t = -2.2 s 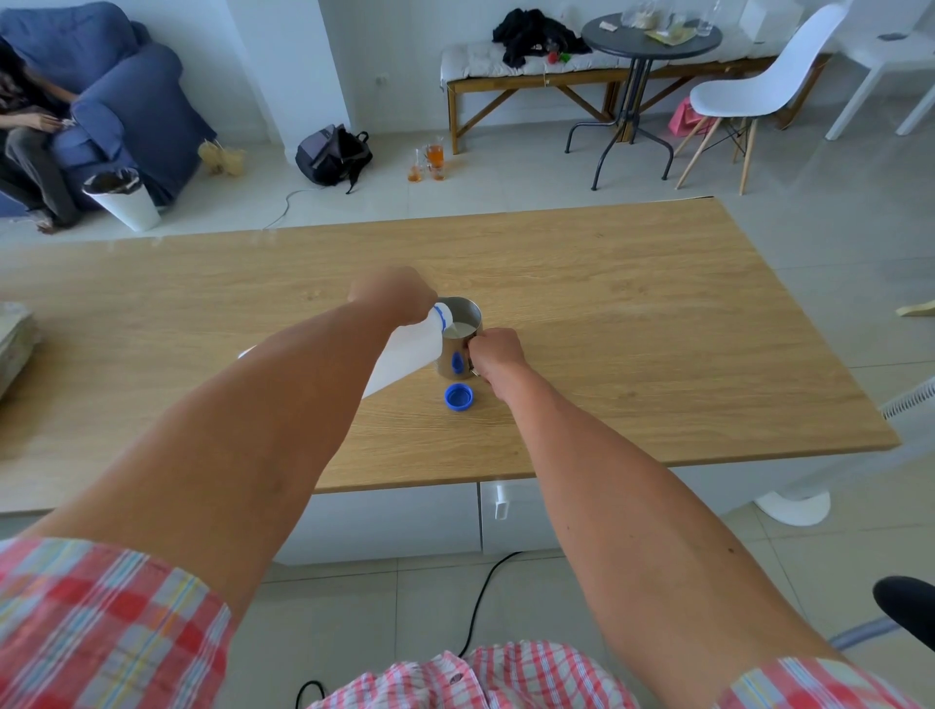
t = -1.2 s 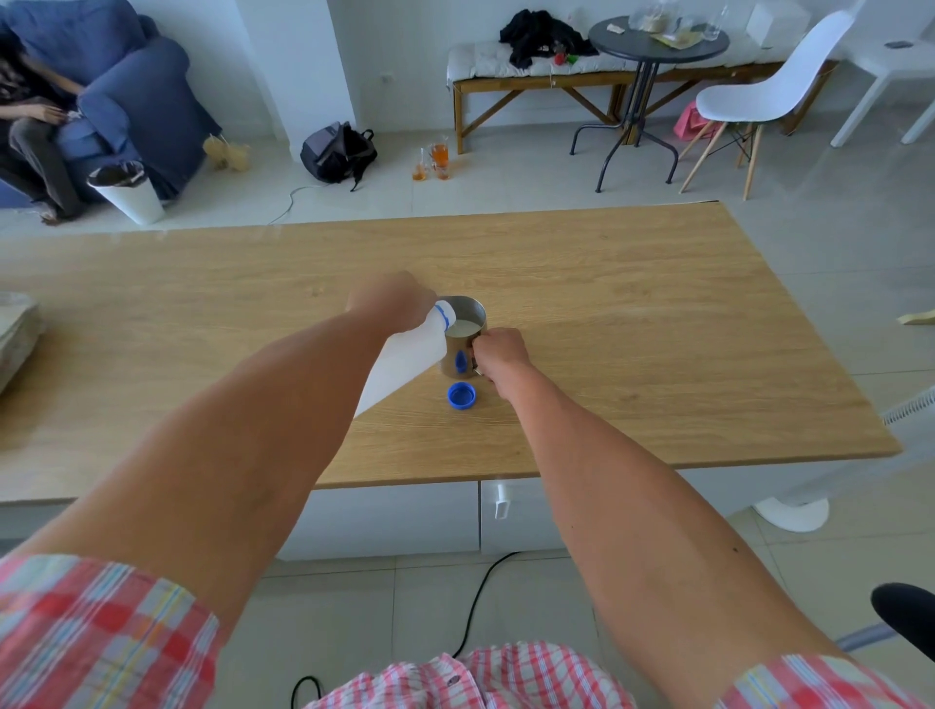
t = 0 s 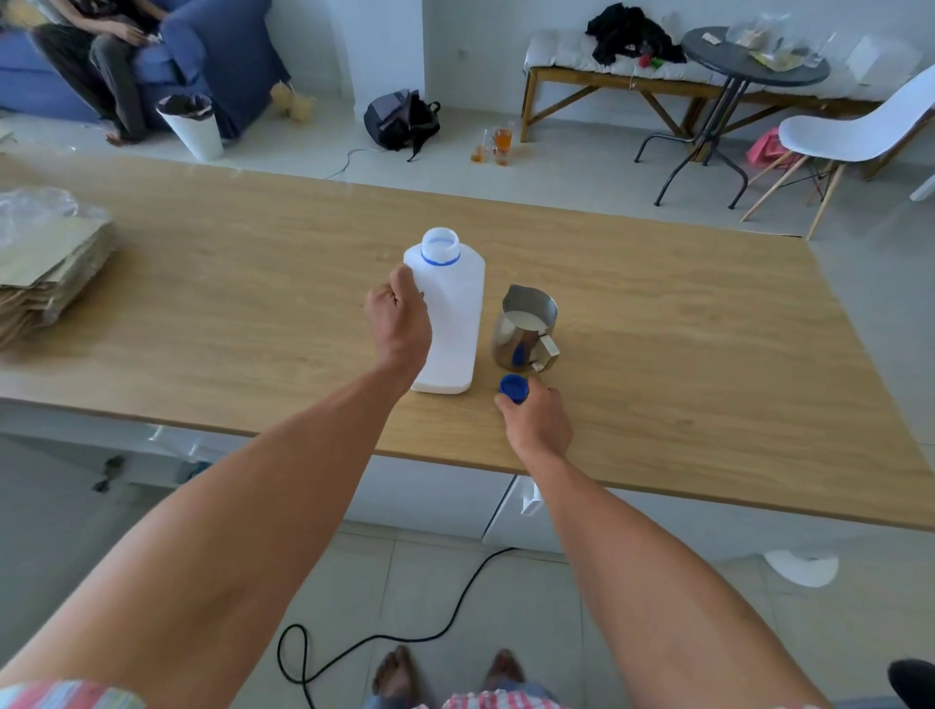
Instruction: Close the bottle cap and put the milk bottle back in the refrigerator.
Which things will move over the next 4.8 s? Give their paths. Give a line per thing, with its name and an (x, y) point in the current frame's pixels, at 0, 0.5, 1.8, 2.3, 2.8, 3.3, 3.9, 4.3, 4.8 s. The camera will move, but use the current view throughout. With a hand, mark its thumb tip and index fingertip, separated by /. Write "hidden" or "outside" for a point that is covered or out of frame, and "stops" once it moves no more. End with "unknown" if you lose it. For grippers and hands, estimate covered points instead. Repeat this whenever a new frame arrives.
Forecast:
white plastic milk bottle: (447, 314) (444, 319) (443, 325) (444, 325) (445, 327) (442, 325) (421, 329) (386, 335) (138, 521)
blue bottle cap: (513, 387) (511, 299) (437, 243) (437, 238) (430, 235) (441, 245) (409, 233) (353, 238) outside
left hand: (404, 279)/(402, 307) (400, 281)/(401, 315) (397, 279)/(403, 308) (397, 282)/(399, 307) (394, 280)/(403, 304) (399, 279)/(398, 303) (369, 279)/(358, 310) (318, 290)/(327, 329) outside/(54, 564)
right hand: (500, 392)/(522, 391) (500, 324)/(511, 305) (426, 257)/(453, 232) (411, 239)/(467, 243) (415, 226)/(463, 251) (471, 234)/(487, 271) (465, 330)/(431, 344) (428, 329)/(398, 362) (200, 468)/(183, 511)

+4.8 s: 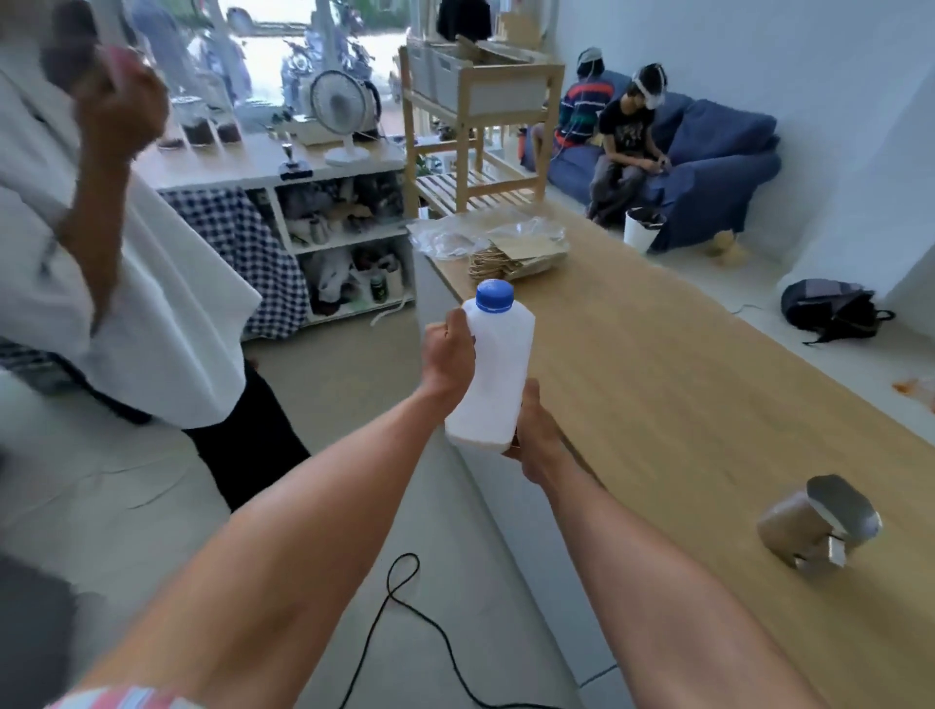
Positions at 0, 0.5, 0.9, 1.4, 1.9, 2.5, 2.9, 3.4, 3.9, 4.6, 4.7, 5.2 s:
white plastic milk bottle: (491, 371) (138, 422) outside outside outside outside outside outside outside outside outside outside
blue bottle cap: (494, 294) (107, 326) outside outside outside hidden hidden outside outside outside outside outside
left hand: (461, 316)/(475, 351) (41, 371)/(66, 406) outside outside outside unknown
right hand: (523, 378)/(494, 392) (203, 403)/(182, 444) outside outside outside outside outside outside outside outside outside outside

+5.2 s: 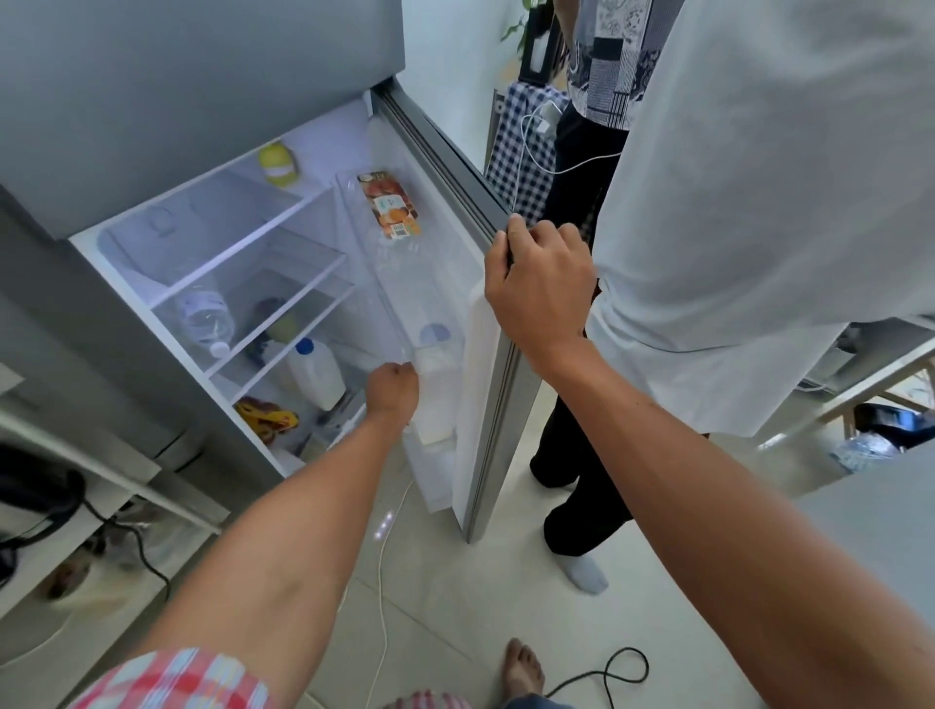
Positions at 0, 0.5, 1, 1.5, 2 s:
gray lower refrigerator door: (470, 322) (416, 370) (362, 341) (348, 326) (348, 317)
left hand: (404, 371)/(416, 387) (307, 316)/(331, 334) (174, 289)/(204, 313) (207, 284)/(144, 250) (194, 275)/(112, 246)
right hand: (513, 233)/(519, 232) (407, 267)/(417, 266) (325, 236)/(325, 214) (277, 245)/(258, 198) (269, 252)/(226, 189)

